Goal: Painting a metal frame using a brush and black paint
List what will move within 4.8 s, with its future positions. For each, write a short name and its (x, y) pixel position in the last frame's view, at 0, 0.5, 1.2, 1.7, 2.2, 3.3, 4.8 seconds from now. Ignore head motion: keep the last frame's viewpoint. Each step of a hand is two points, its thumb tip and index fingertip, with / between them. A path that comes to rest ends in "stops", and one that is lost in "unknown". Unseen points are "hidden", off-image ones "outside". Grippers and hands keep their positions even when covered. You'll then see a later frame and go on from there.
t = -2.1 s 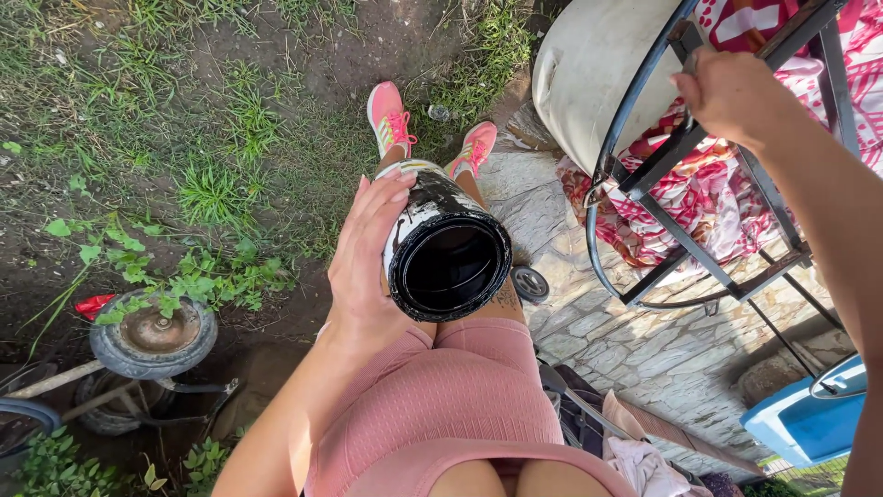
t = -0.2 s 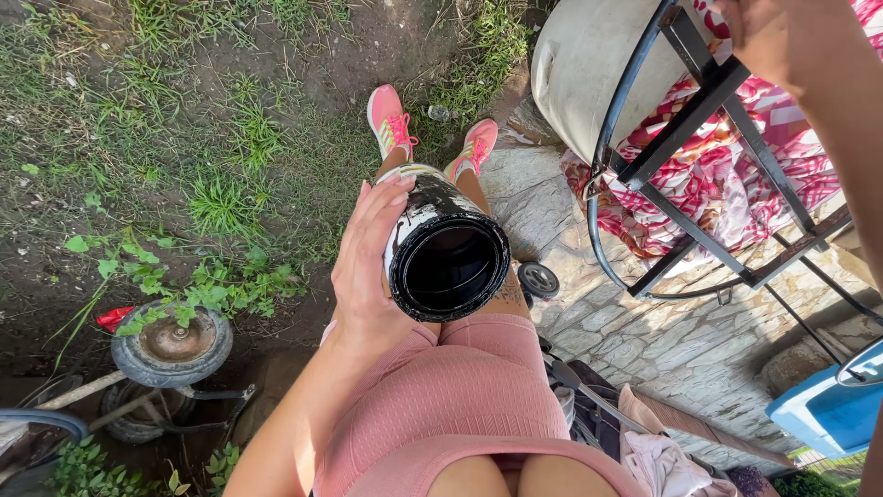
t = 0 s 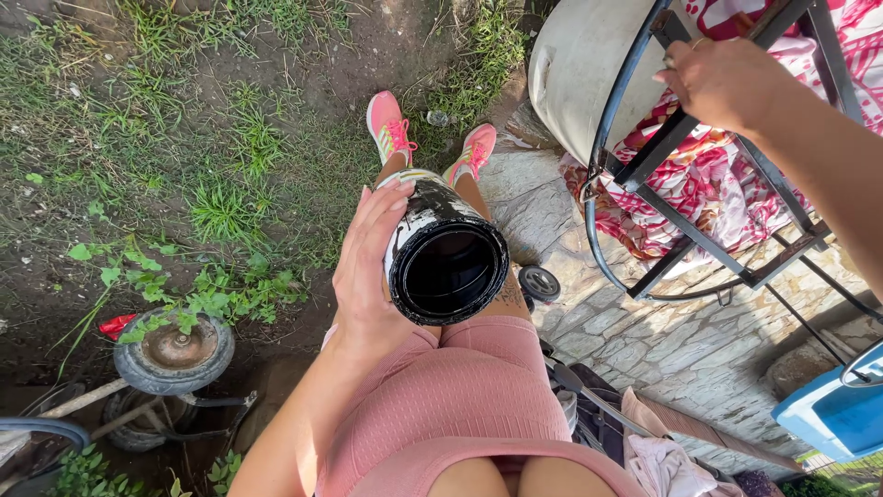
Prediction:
open can of black paint: (440, 251) (461, 258) (552, 251) (574, 239) (590, 189) (597, 160) (652, 158)
small paintbrush: hidden (745, 15) outside outside outside (667, 88) (773, 226)
left hand: (439, 261)/(401, 209) (452, 266)/(421, 219) (548, 258)/(517, 218) (569, 250)/(543, 201) (575, 196)/(566, 137) (588, 159)/(575, 98) (632, 186)/(646, 98)
right hand: (679, 74)/(681, 69) outside outside outside outside (656, 64)/(667, 77) (815, 229)/(801, 221)

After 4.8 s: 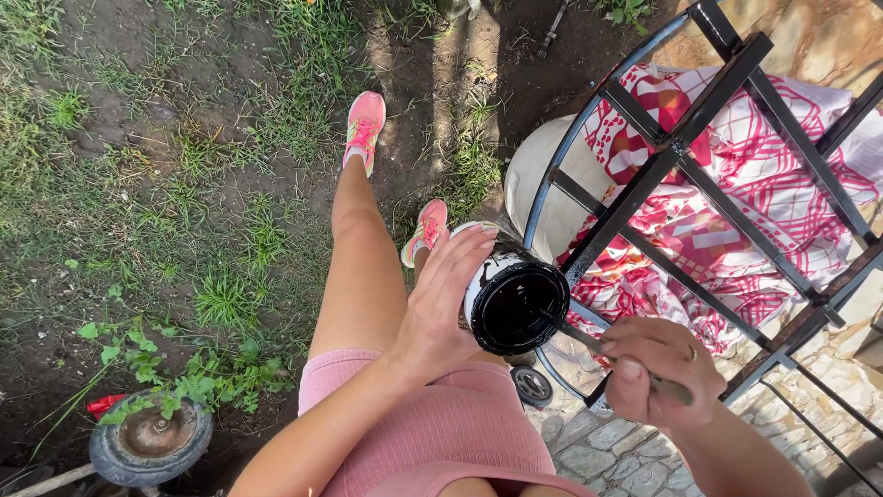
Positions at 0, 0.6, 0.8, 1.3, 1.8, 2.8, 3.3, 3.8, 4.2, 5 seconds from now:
open can of black paint: (508, 290) (519, 294) (536, 291) (488, 275) (490, 264) (493, 268) (492, 268) (492, 266) (489, 258) (492, 254)
small paintbrush: (607, 351) (626, 302) (724, 242) (686, 102) (665, 99) (663, 103) (666, 107) hidden hidden (660, 101)
left hand: (503, 310)/(489, 248) (523, 305)/(505, 248) (520, 302)/(523, 246) (455, 286)/(474, 231) (479, 275)/(471, 219) (466, 279)/(474, 224) (470, 276)/(474, 224) (466, 275)/(472, 221) (480, 269)/(469, 214) (489, 271)/(471, 211)
right hand: (635, 356)/(628, 348) (682, 263)/(656, 280) (776, 200)/(753, 222) (683, 73)/(709, 102) (657, 90)/(681, 104) (659, 92)/(683, 107) (658, 84)/(678, 92) unknown

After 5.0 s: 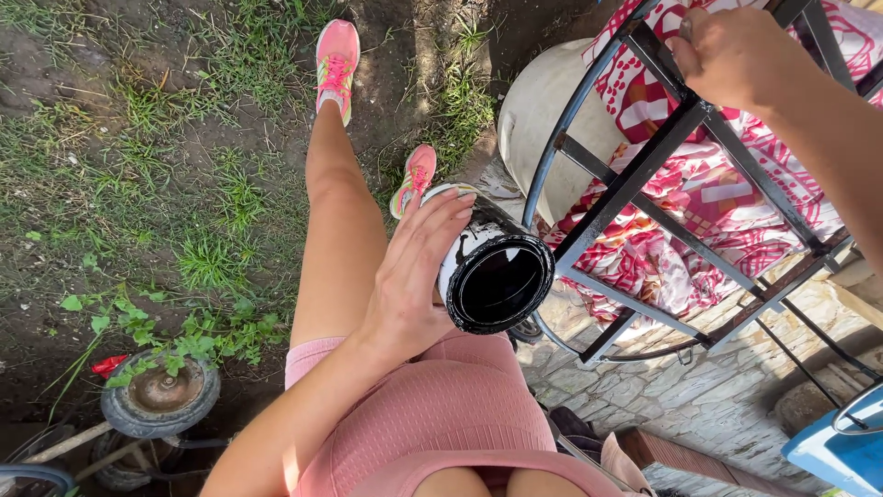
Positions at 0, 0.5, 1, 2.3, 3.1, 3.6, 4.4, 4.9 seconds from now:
open can of black paint: (491, 265) (498, 270) (492, 258) (647, 298) (556, 197) (525, 159) (518, 172) (522, 166)
small paintbrush: (684, 36) hidden hidden (718, 287) outside outside hidden hidden
left hand: (488, 281)/(466, 218) (501, 294)/(475, 222) (486, 272)/(472, 211) (641, 307)/(641, 245) (524, 215)/(545, 136) (470, 180)/(506, 90) (473, 188)/(500, 105) (501, 180)/(502, 101)
right hand: (682, 38)/(710, 50) (727, 19)/(726, 20) unknown

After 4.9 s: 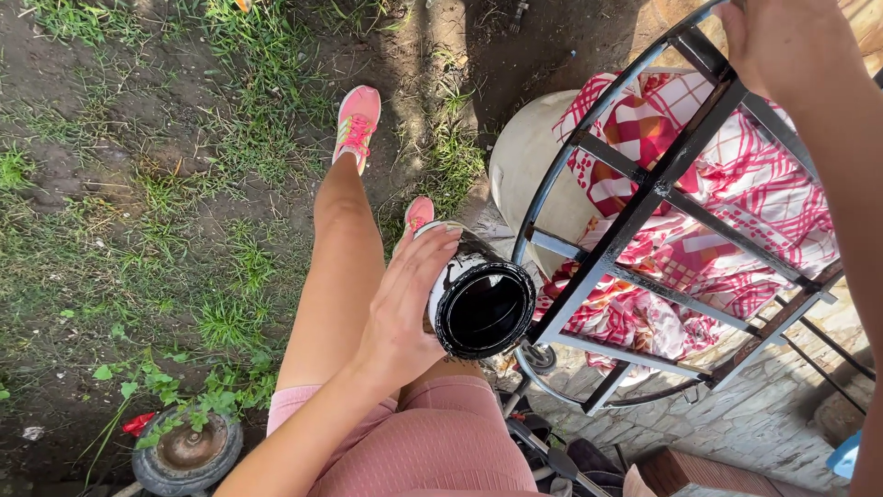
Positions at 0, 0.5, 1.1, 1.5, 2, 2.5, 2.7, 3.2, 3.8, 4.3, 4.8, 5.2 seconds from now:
open can of black paint: (479, 295) (485, 298) (482, 301) (482, 304) (480, 308) (476, 312) (476, 315) (473, 321) (472, 342) (489, 435) outside outside
small paintbrush: hidden hidden hidden hidden hidden hidden (692, 74) hidden hidden (614, 358) (652, 435) (601, 471)
left hand: (464, 302)/(455, 248) (449, 307)/(461, 251) (442, 313)/(456, 256) (445, 315)/(456, 260) (470, 318)/(456, 265) (464, 321)/(450, 268) (470, 327)/(452, 271) (465, 329)/(448, 276) (467, 348)/(444, 296) (497, 441)/(468, 399) outside/(462, 494) outside
right hand: (719, 22)/(761, 54) (777, 40)/(738, 24) (663, 78)/(692, 84) (679, 60)/(706, 56) (703, 84)/(705, 82) (667, 107)/(681, 105) (679, 68)/(707, 75) (689, 81)/(718, 90) (693, 165)/(692, 150) (651, 347)/(634, 354) (680, 443)/(667, 445) (624, 480)/(613, 479)

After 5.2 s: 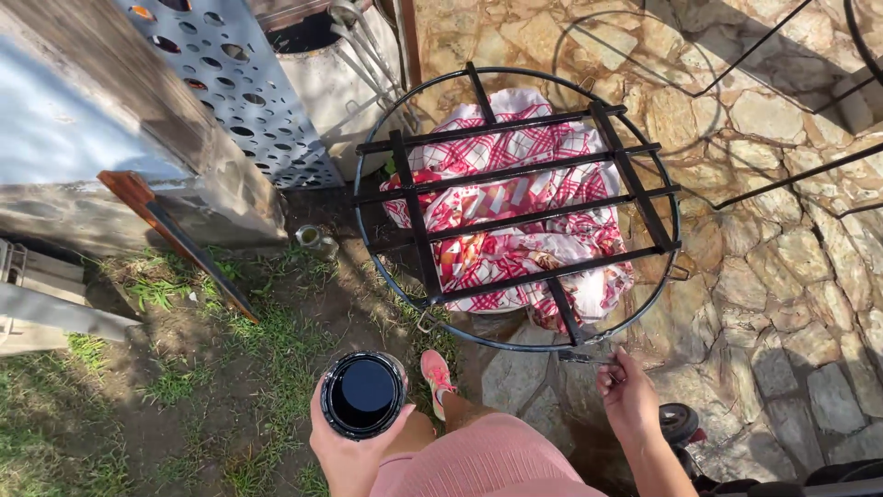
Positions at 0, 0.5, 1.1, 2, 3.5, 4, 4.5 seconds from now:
open can of black paint: (364, 393) outside (578, 421) (601, 397) (755, 303) (753, 307) (755, 274)
small paintbrush: (596, 360) (592, 429) (787, 456) (773, 374) (829, 172) outside outside
left hand: (405, 408)/(323, 376) outside/(342, 468) (617, 449)/(540, 394) (642, 418)/(569, 367) (790, 296)/(718, 300) (791, 313)/(716, 295) (795, 275)/(715, 270)
right hand: (621, 350)/(611, 357) (618, 416)/(608, 427) (823, 461)/(812, 468) (807, 366)/(801, 376) (853, 158)/(859, 165) outside outside

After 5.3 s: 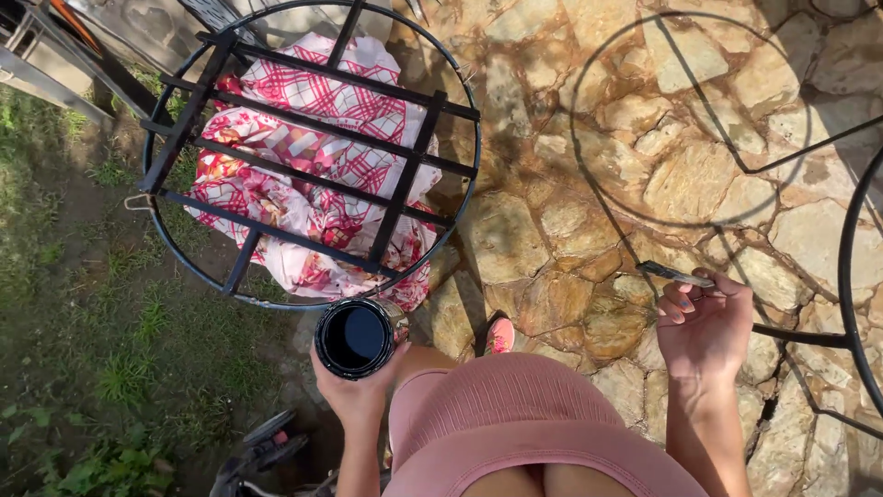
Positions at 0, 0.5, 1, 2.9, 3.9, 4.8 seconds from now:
open can of black paint: (360, 338) (352, 368) (406, 335) (652, 324) (349, 313) (235, 308)
small paintbrush: (679, 276) (662, 268) (646, 286) hidden (575, 300) (391, 202)
left hand: (401, 345)/(326, 327) (395, 372)/(320, 359) (444, 350)/(376, 313) (642, 338)/(648, 306) (365, 337)/(333, 278) (261, 314)/(201, 290)
right hand: (713, 278)/(703, 281) (699, 262)/(688, 265) (685, 285)/(673, 289) (732, 429)/(721, 428) (593, 299)/(594, 326) (405, 190)/(399, 194)

